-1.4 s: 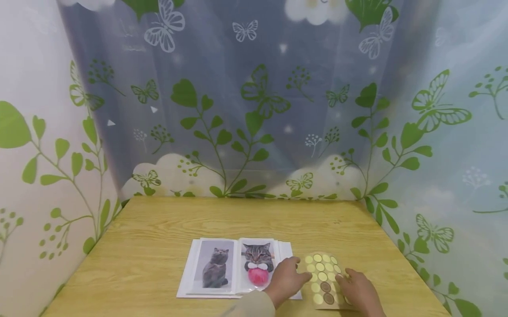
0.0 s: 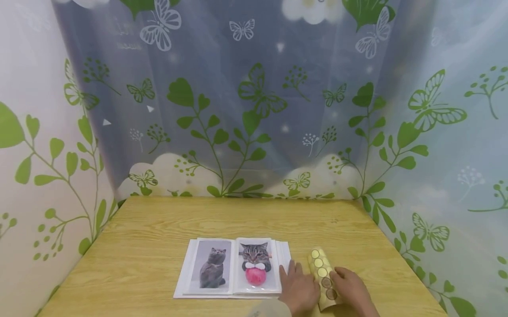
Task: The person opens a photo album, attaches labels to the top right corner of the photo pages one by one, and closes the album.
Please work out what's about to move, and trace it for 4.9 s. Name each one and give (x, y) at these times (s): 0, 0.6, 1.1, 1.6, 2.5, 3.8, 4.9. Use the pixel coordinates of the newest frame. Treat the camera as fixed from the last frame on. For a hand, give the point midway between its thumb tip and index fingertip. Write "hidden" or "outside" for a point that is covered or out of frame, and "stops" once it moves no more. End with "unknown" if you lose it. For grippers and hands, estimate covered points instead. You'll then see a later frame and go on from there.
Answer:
sheet of round labels: (323, 277) (320, 266) (317, 262) (314, 260) (311, 257) (302, 252) (300, 254)
round brown sticker: (326, 282) (321, 272) (319, 268) (317, 267) (316, 266) (309, 260) hidden
left hand: (312, 271) (313, 257) (309, 258) (306, 255) (308, 259) (302, 254) (304, 254)
right hand: (329, 263) (326, 256) (324, 253) (323, 251) (320, 248) (307, 254) (306, 255)

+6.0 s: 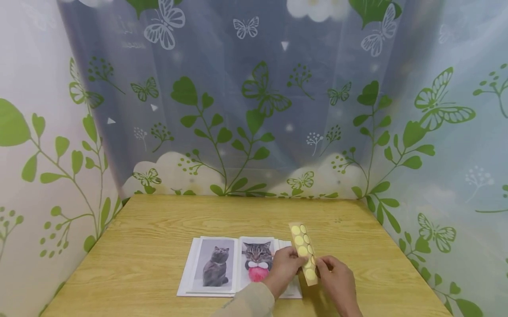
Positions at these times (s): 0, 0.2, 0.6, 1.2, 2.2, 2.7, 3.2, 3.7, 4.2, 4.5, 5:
sheet of round labels: (304, 253) (305, 253) (307, 254) (313, 264) (314, 273) stops
round brown sticker: hidden hidden (322, 267) (330, 264) (315, 258) (305, 257) (293, 255) (286, 254) (274, 252) (264, 248) (252, 243)
left hand: (305, 253) (303, 251) (303, 251) (305, 260) (292, 254) (277, 250) (255, 249) (233, 253) (222, 259) stops
right hand: (315, 255) (316, 255) (320, 254) (327, 252) (315, 252) (305, 251) (295, 250) (287, 248) (276, 246) (267, 242) (253, 238)

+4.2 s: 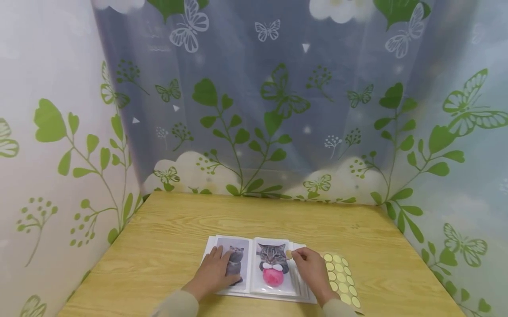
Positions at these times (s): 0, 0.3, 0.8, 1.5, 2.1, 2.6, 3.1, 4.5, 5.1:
round brown sticker: (289, 254) (279, 250) (267, 244) (255, 236) (247, 237) (244, 240) (243, 244) hidden hidden
right hand: (291, 248) (282, 244) (269, 239) (257, 232) (248, 233) (247, 236) (244, 239) (241, 247) (240, 246)

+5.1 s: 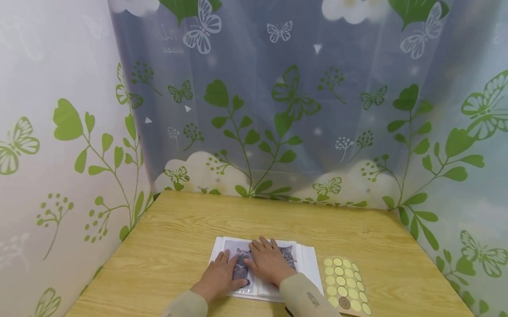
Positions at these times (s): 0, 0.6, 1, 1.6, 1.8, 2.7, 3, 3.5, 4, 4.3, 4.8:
right hand: (248, 247) (246, 249) (249, 250) (250, 249) (249, 247) (248, 248) (249, 249) (255, 251) (262, 250) (271, 251) (289, 254)

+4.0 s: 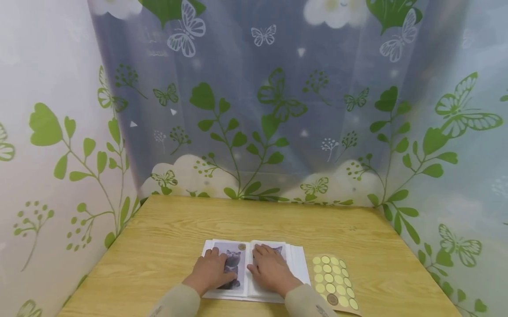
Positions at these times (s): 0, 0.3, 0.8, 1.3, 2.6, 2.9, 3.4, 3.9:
left hand: (232, 262) (230, 262) (233, 256) (241, 252) (284, 262) (295, 270) (310, 277) (311, 279)
right hand: (252, 252) (260, 252) (278, 254) (293, 253) (345, 268) (347, 269) (348, 272) (347, 275)

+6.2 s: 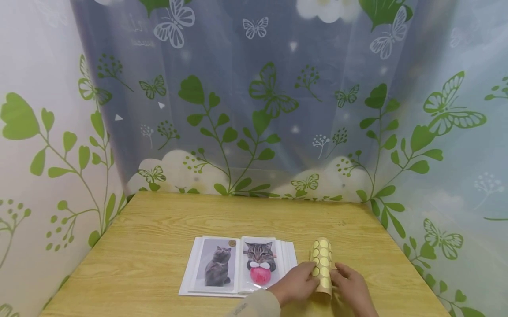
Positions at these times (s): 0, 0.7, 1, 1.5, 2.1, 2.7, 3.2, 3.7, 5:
sheet of round labels: (322, 266) (325, 268) (321, 267) (322, 265) (323, 263) (323, 258) (322, 258) (316, 251) (300, 248)
right hand: (329, 261) (324, 259) (326, 259) (326, 255) (327, 253) (329, 250) (329, 251) (328, 254) (309, 261)

